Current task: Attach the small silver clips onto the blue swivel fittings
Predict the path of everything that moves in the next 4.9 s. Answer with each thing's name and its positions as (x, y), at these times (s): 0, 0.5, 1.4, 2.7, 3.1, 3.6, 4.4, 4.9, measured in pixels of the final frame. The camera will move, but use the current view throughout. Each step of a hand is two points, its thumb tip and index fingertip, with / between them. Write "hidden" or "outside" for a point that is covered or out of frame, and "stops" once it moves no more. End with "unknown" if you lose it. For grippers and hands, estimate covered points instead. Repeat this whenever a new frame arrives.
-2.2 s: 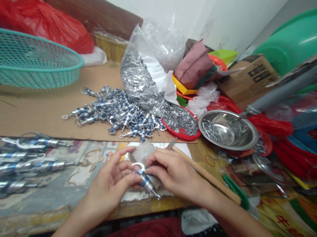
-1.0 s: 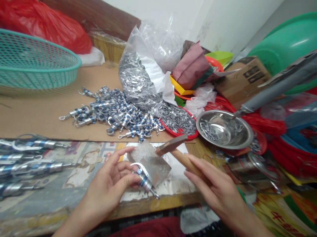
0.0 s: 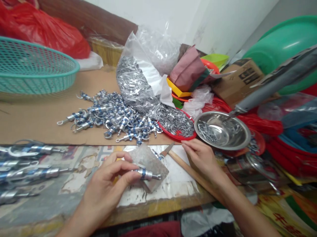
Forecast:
blue and silver swivel fitting: (145, 174) (147, 173) (144, 173) (143, 182) stops
wooden-handled hammer: (192, 172) (192, 172) (192, 172) (192, 172) (192, 172) (192, 172) (192, 169) (186, 181)
left hand: (138, 171)/(141, 174) (139, 172)/(146, 172) (141, 174)/(150, 171) (141, 176)/(136, 154) (139, 177)/(130, 153) (139, 176)/(132, 153) (138, 176)/(134, 154) (139, 176)/(132, 152)
right hand: (183, 144)/(179, 142) (171, 125)/(172, 123) (151, 172)/(147, 177) (174, 128)/(173, 128) (165, 138)/(161, 141) (135, 174)/(129, 173) (181, 169)/(178, 160) (185, 189)/(167, 168)

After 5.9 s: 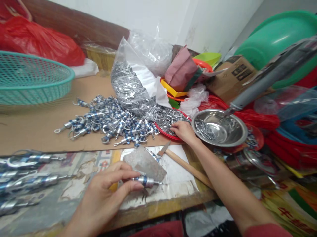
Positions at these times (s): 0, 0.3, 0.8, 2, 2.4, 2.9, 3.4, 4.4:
blue and silver swivel fitting: (145, 180) (143, 181) (138, 176) (141, 183) (140, 187) (138, 185) (134, 179) (139, 186)
left hand: (140, 181)/(145, 180) (138, 181)/(145, 178) (138, 182)/(142, 165) (144, 180)/(136, 159) (139, 181)/(132, 160) stops
right hand: (170, 127)/(171, 125) (176, 126)/(175, 128) (144, 176)/(141, 184) (170, 137)/(165, 135) (171, 125)/(170, 123) (144, 172)/(143, 178) (143, 196)/(136, 194) (190, 173)/(184, 160)

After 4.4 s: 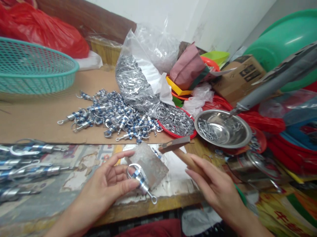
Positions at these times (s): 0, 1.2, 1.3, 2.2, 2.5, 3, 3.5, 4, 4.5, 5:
blue and silver swivel fitting: (141, 181) (12, 173) outside hidden hidden hidden hidden hidden hidden hidden
blue and silver swivel fitting: hidden hidden hidden (158, 130) (149, 162) (146, 172) (141, 169) (142, 170) (145, 172) (141, 172)
right hand: (192, 171)/(187, 158) (169, 155)/(164, 150) (160, 154)/(154, 151) (173, 122)/(170, 118) (172, 124)/(170, 125) (175, 121)/(174, 123) (149, 165)/(146, 172) (151, 181)/(144, 185) (150, 180)/(141, 179) (160, 141)/(157, 141)

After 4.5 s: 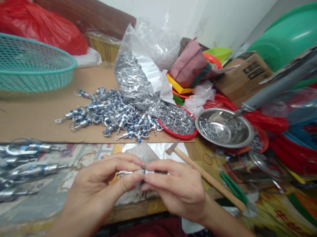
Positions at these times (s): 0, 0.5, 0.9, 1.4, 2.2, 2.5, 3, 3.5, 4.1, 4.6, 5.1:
wooden-handled hammer: (204, 174) (204, 174) (204, 174) (204, 174) (204, 174) (204, 174) (200, 170) (191, 183) (189, 166) stops
blue and silver swivel fitting: (144, 172) (140, 173) (140, 184) (139, 181) (134, 177) (136, 179) (139, 181) (139, 180) (144, 179) (145, 173) (140, 171)
left hand: (140, 172)/(143, 176) (140, 172)/(130, 149) (141, 179)/(134, 150) (138, 180)/(133, 149) (140, 180)/(134, 150) (139, 180)/(133, 150) (140, 180)/(133, 151) (140, 181)/(133, 151) (137, 173)/(143, 177) (138, 172)/(144, 169) (137, 169)/(142, 168)
right hand: (149, 181)/(140, 181) (160, 140)/(157, 140) (170, 123)/(171, 119) (145, 169)/(144, 174) (142, 197)/(141, 193) (146, 202)/(139, 195) (193, 172)/(191, 163) (191, 192)/(169, 177) (181, 132)/(176, 129) (172, 129)/(170, 132) (147, 170)/(146, 168)

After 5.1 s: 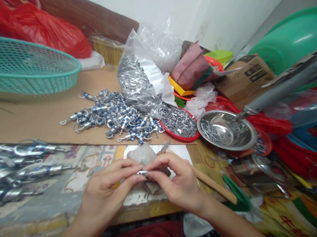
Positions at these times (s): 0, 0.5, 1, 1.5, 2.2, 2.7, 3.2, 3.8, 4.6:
wooden-handled hammer: (200, 175) (200, 175) (200, 175) (200, 175) (200, 175) (200, 175) (200, 175) (193, 168) (191, 166)
blue and silver swivel fitting: (143, 173) (145, 176) (140, 180) (141, 185) stops
left hand: (140, 171)/(145, 171) (139, 172)/(142, 174) (143, 175)/(133, 153) (140, 176)/(133, 152) (137, 178)/(127, 156) (138, 177)/(127, 154) (137, 177)/(127, 155) (138, 177)/(126, 154) (139, 177)/(135, 165)
right hand: (151, 172)/(149, 171) (157, 182)/(144, 183) (174, 135)/(168, 133) (176, 128)/(172, 126) (144, 179)/(142, 182) (139, 176)/(133, 176) (138, 174)/(132, 176) (185, 166)/(183, 163) (179, 166)/(172, 151)

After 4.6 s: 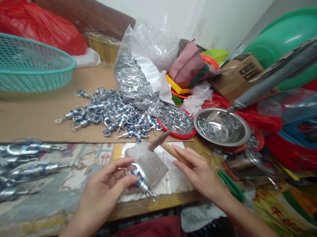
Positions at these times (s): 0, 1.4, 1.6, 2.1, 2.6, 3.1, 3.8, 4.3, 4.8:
blue and silver swivel fitting: (141, 180) (139, 169) (145, 170) (138, 176) (136, 183) (138, 180) stops
left hand: (137, 173)/(133, 161) (138, 173)/(144, 163) (136, 170)/(143, 170) (135, 172)/(138, 176) (134, 170)/(138, 177) (142, 176)/(134, 158) (137, 175)/(129, 160) stops
right hand: (176, 162)/(169, 147) (147, 168)/(145, 169) (147, 179)/(146, 163) (156, 180)/(142, 178) (156, 183)/(142, 184) (178, 127)/(173, 125) (165, 135)/(162, 136) (137, 167)/(138, 172) (146, 157)/(139, 157)

